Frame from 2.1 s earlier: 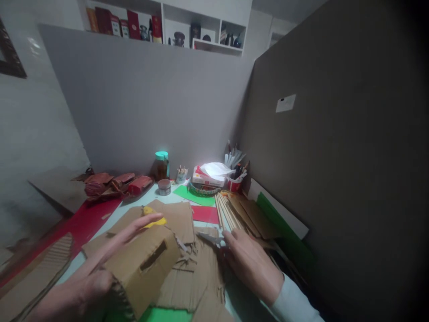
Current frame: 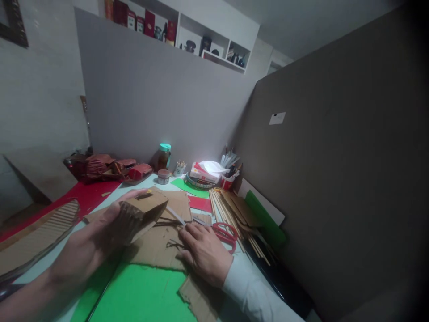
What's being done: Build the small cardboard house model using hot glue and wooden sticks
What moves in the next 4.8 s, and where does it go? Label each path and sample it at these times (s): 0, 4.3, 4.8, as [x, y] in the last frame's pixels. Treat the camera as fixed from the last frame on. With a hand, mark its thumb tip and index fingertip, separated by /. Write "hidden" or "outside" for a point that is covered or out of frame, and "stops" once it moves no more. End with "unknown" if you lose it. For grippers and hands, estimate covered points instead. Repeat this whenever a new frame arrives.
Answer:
small folded cardboard house: [142, 216] [162, 255] [160, 256]
left hand: [127, 202]/[139, 189] [159, 278]/[161, 216] [163, 273]/[168, 218]

